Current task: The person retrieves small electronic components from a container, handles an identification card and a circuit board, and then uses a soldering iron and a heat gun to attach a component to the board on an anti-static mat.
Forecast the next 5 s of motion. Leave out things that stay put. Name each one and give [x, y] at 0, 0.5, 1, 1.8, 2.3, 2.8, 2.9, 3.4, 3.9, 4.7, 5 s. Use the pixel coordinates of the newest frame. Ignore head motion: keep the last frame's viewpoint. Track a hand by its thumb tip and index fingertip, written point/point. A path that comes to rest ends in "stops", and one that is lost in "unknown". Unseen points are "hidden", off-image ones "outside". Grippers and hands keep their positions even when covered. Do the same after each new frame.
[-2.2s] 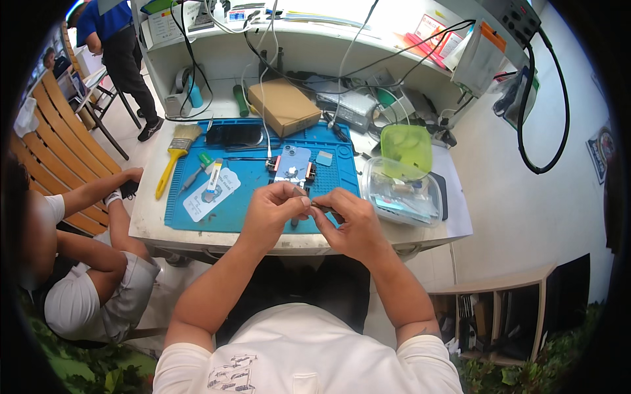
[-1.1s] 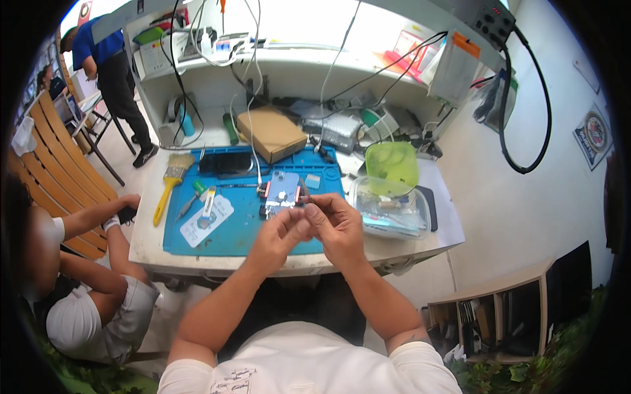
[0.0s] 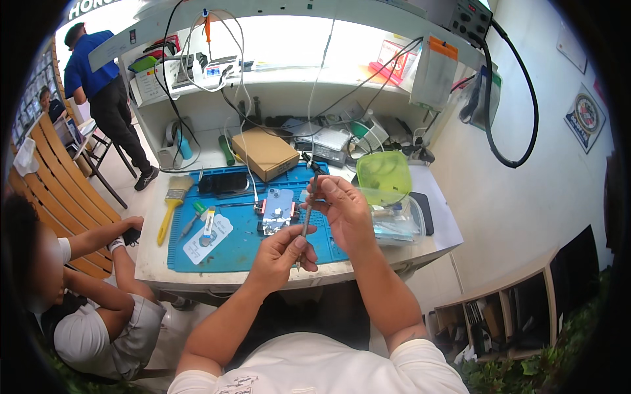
small thin knife blade: [314, 183] [314, 200] [319, 196] [311, 195] [308, 195] [311, 197] [311, 197] [313, 198] [309, 209] [321, 204] [322, 206]
left hand: [303, 238]/[314, 231] [303, 237]/[315, 235] [303, 234]/[308, 233] [295, 231]/[304, 237] [290, 230]/[303, 238] unknown
right hand: [331, 183]/[316, 180] [317, 189]/[315, 189] [322, 193]/[319, 194] [317, 197]/[312, 198] [305, 211]/[299, 207] [309, 212]/[302, 207] [308, 214]/[302, 209] [308, 215]/[304, 212] [316, 209]/[305, 204] [320, 208]/[319, 208] [321, 208]/[320, 209]

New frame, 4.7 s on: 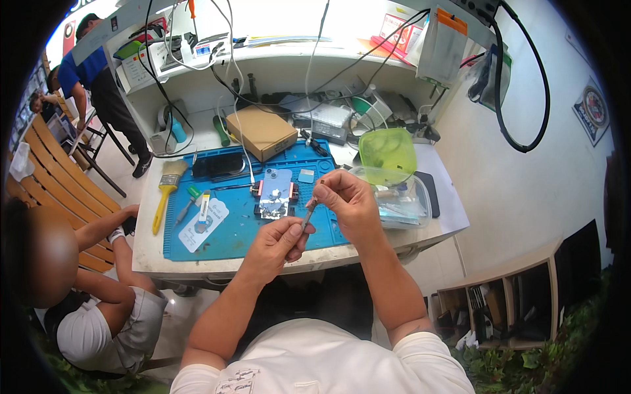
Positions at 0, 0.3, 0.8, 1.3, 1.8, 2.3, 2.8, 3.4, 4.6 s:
right hand: [320, 189]/[319, 190] [321, 189]/[320, 191] [323, 190]/[323, 193] [323, 190]/[324, 194] [335, 186]/[326, 187] [325, 192]/[324, 196] [326, 194]/[324, 197] [315, 209]/[310, 205] [323, 195]/[313, 192]

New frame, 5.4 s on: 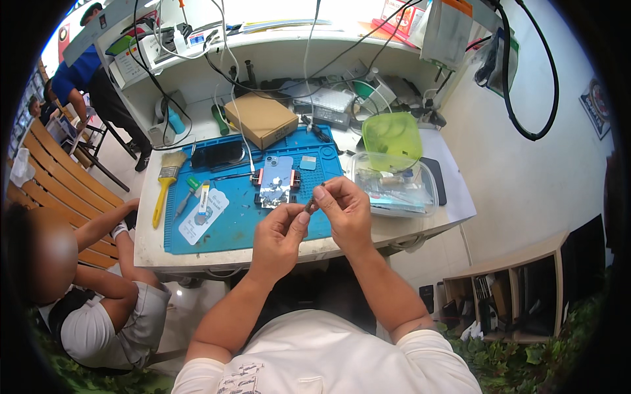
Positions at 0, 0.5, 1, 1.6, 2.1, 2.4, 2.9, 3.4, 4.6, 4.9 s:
silver metal craft knife handle: [307, 210] [306, 214] [305, 211] [310, 209] [306, 208] [303, 209] [309, 215] [306, 215] [279, 204] [274, 199]
small thin knife blade: [321, 187] [320, 191] [319, 192] [319, 192] [315, 197] [323, 189] [321, 187] [320, 188] [309, 199] [303, 207]
left hand: [306, 215]/[310, 213] [305, 218]/[306, 218] [306, 216]/[306, 217] [311, 216]/[311, 217] [307, 214]/[307, 215] [310, 215]/[305, 212] [308, 220]/[307, 217] [305, 219]/[310, 216] [306, 207]/[301, 202] [300, 201]/[298, 202]
right hand: [318, 189]/[321, 195] [316, 194]/[319, 200] [318, 194]/[319, 198] [317, 191]/[319, 197] [319, 193]/[319, 196] [313, 205]/[313, 203] [315, 205]/[312, 201] [315, 205]/[311, 202] [308, 214]/[305, 207] [304, 217]/[302, 212]

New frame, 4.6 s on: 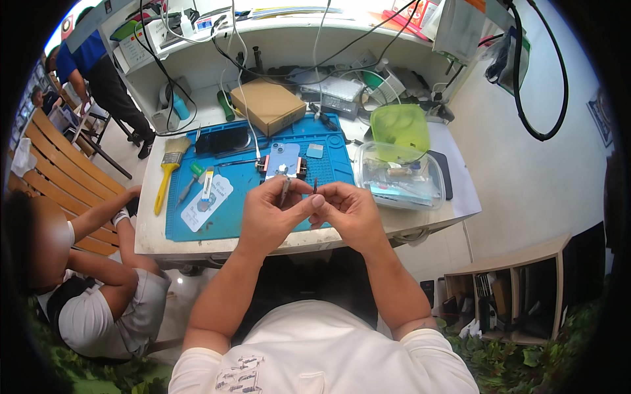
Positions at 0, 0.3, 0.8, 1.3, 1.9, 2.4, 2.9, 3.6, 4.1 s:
silver metal craft knife handle: [284, 191] [279, 186] [274, 182] [278, 178] [277, 179] [277, 180] [281, 181] [278, 188] [283, 189]
small thin knife blade: [315, 187] [309, 195] [307, 195] [309, 193] [309, 195] [311, 193] [315, 194] [310, 200] [309, 187]
left hand: [312, 195]/[307, 190] [306, 189]/[304, 190] [303, 181]/[298, 187] [302, 177]/[293, 190] [305, 182]/[298, 187] [305, 179]/[298, 187] [307, 180]/[301, 187] [305, 190]/[299, 194] [309, 192]/[303, 197]

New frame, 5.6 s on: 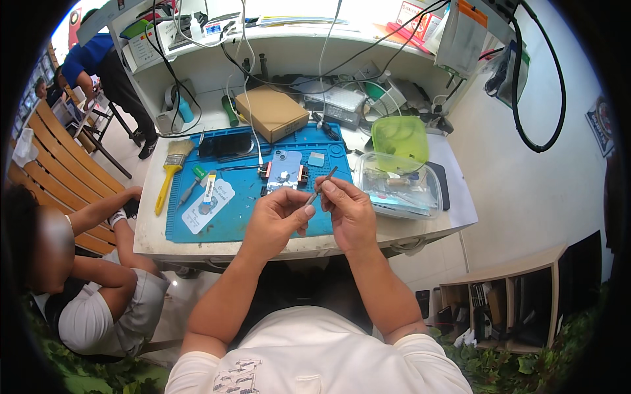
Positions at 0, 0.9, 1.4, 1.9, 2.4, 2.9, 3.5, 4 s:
small thin knife blade: [330, 174] [330, 175] [329, 176] [325, 177] [324, 178] [316, 187] [322, 177] [319, 177]
left hand: [311, 206]/[313, 201] [309, 202]/[308, 196] [310, 206]/[308, 199] [309, 206]/[307, 200] [308, 208]/[308, 207] [302, 206]/[313, 213] [303, 207]/[317, 220] [301, 207]/[312, 222]
right hand: [328, 186]/[320, 179] [328, 186]/[322, 178] [325, 187]/[319, 180] [321, 189]/[316, 182] [321, 189]/[314, 182] [322, 191]/[302, 185] [319, 198]/[303, 200] [316, 199]/[300, 194]

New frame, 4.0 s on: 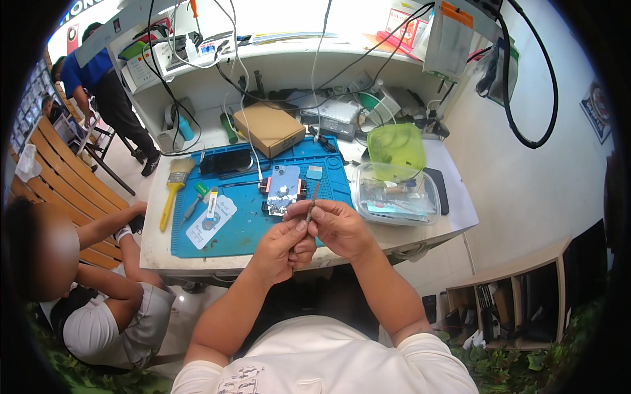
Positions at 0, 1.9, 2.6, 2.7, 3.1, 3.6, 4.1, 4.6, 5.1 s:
silver metal craft knife handle: [308, 220] [314, 228] [303, 221] [305, 224] [312, 234] [312, 235] [299, 240] [250, 253] [248, 243]
small thin knife blade: [317, 190] [322, 202] [317, 199] [316, 201] [321, 209] [318, 210] [321, 203] [272, 209] [272, 198]
left hand: [301, 220]/[312, 234] [307, 228]/[320, 237] [306, 224]/[312, 227] [306, 228]/[314, 234] [309, 236]/[319, 249] [307, 237]/[318, 250] [288, 248]/[303, 232] [267, 249]/[264, 236] [262, 233]/[264, 224]
right hand: [315, 211]/[299, 207] [326, 208]/[308, 209] [311, 211]/[297, 214] [313, 214]/[298, 214] [317, 227]/[302, 235] [316, 225]/[300, 231] [322, 210]/[302, 212] [294, 234]/[278, 238] [302, 224]/[295, 206]

